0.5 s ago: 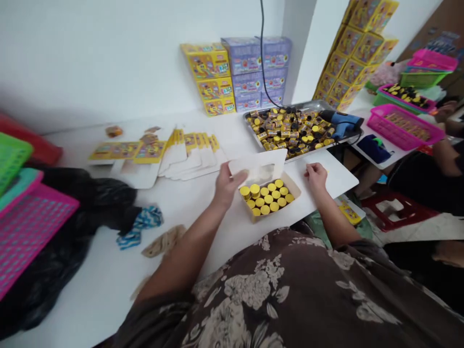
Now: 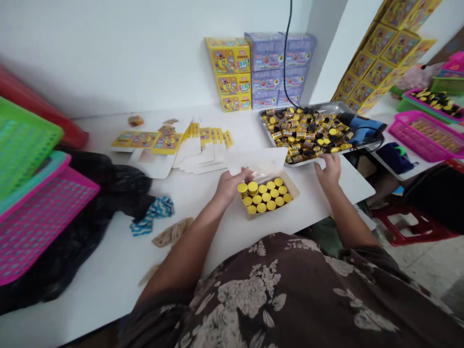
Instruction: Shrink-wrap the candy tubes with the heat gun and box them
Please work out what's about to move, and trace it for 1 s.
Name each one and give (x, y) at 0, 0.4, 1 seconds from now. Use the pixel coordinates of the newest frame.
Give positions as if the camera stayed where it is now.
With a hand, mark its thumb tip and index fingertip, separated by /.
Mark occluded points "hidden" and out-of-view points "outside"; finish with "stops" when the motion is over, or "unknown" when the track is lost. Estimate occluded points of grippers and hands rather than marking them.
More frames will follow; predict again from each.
candy tube with yellow cap: hidden (306, 152) (320, 142)
left hand: (253, 166)/(252, 175) (245, 168)/(244, 173) (251, 185)/(245, 179)
right hand: (314, 163)/(314, 157) (302, 159)/(303, 153) (308, 144)/(311, 140)

